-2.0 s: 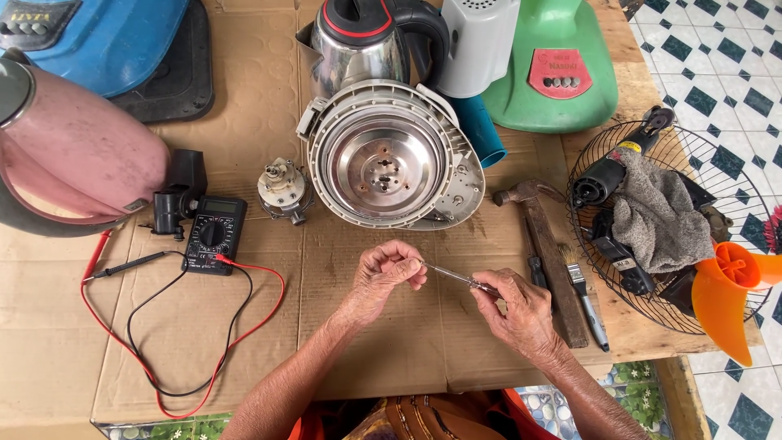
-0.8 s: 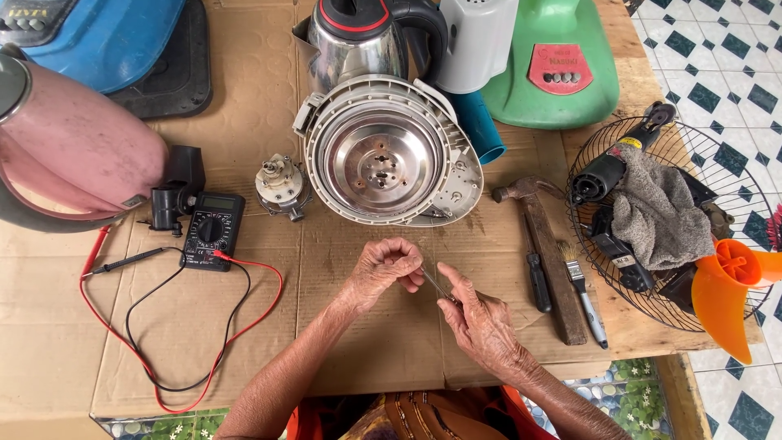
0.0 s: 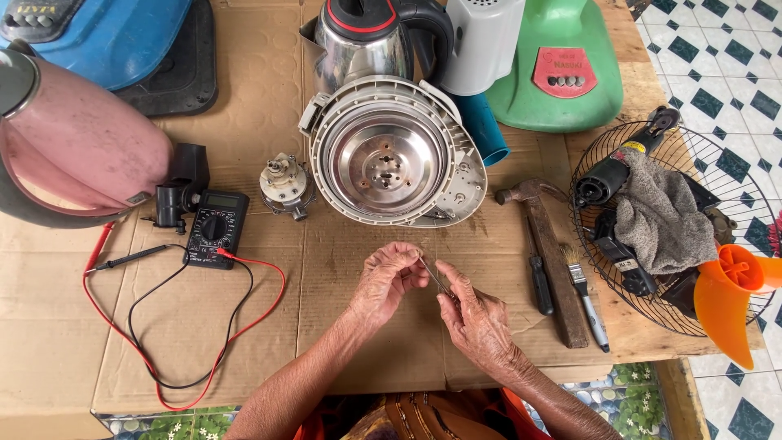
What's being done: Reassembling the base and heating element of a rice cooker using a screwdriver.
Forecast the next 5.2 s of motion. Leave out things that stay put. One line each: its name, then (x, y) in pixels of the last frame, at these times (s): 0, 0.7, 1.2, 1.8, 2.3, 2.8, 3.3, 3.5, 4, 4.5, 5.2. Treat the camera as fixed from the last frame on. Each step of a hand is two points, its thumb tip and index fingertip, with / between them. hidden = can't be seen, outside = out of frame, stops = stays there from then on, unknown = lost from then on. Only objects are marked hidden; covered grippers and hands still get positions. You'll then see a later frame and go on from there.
slim screwdriver with clear handle: (446, 292) (440, 286) (440, 285) (442, 287) (446, 287) (448, 286) (446, 283) (446, 276) (451, 268) (452, 265) (461, 261)
left hand: (417, 253)/(417, 256) (414, 245)/(413, 250) (418, 251)/(418, 251) (418, 250)/(419, 253) (422, 252)/(423, 255) (423, 251)/(424, 255) (422, 247)/(423, 252) (422, 241)/(423, 246) (422, 237)/(425, 237) (414, 245)/(413, 239) (368, 215)/(341, 220)
right hand: (445, 295)/(440, 263) (442, 285)/(436, 262) (435, 292)/(423, 253) (437, 290)/(423, 253) (441, 289)/(426, 254) (442, 289)/(429, 253) (442, 286)/(428, 250) (440, 278)/(427, 243) (441, 264)/(429, 232) (439, 260)/(427, 228) (447, 248)/(436, 219)

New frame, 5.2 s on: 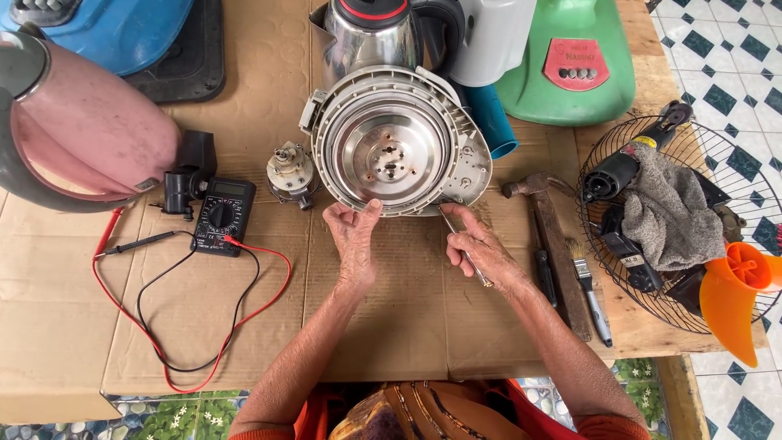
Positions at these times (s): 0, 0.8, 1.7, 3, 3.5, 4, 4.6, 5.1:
round grey cooker housing with steel plate: (392, 143) (400, 153) (397, 150) (389, 145) (391, 146) (399, 153) (401, 166) (396, 165)
slim screwdriver with clear handle: (466, 251) (459, 248) (452, 243) (451, 237) (455, 240) (471, 251) stops
left hand: (373, 203)/(346, 208) (384, 203)/(350, 171) (384, 196)/(355, 166) (376, 190)/(353, 169) (377, 191)/(354, 170) (380, 195)/(362, 174) (384, 206)/(360, 187) (376, 203)/(359, 189)
right hand: (451, 238)/(442, 209) (443, 237)/(434, 209) (437, 235)/(429, 210) (442, 230)/(429, 206) (444, 236)/(431, 210) (457, 245)/(442, 218) (464, 257)/(444, 232) (462, 255)/(443, 229)

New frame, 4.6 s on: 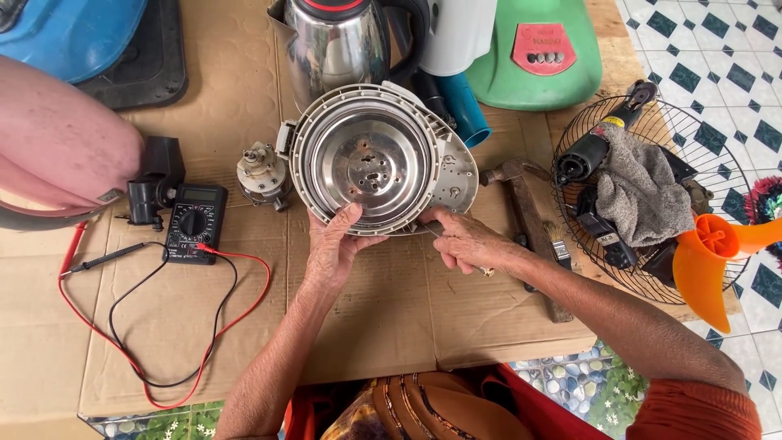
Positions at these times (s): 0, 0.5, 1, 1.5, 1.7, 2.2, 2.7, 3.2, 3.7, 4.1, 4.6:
slim screwdriver with clear handle: (456, 248) (454, 244) (454, 243) (455, 243) (455, 243) (456, 243) (471, 244) (501, 282) (491, 269) (483, 258) (472, 242)
right hand: (442, 248)/(421, 224) (440, 247)/(421, 221) (440, 245)/(419, 221) (440, 244)/(419, 220) (440, 246)/(418, 221) (441, 245)/(422, 221) (454, 246)/(434, 217) (504, 295)/(470, 278) (509, 268)/(490, 262) (490, 285)/(482, 283) (454, 252)/(448, 245)

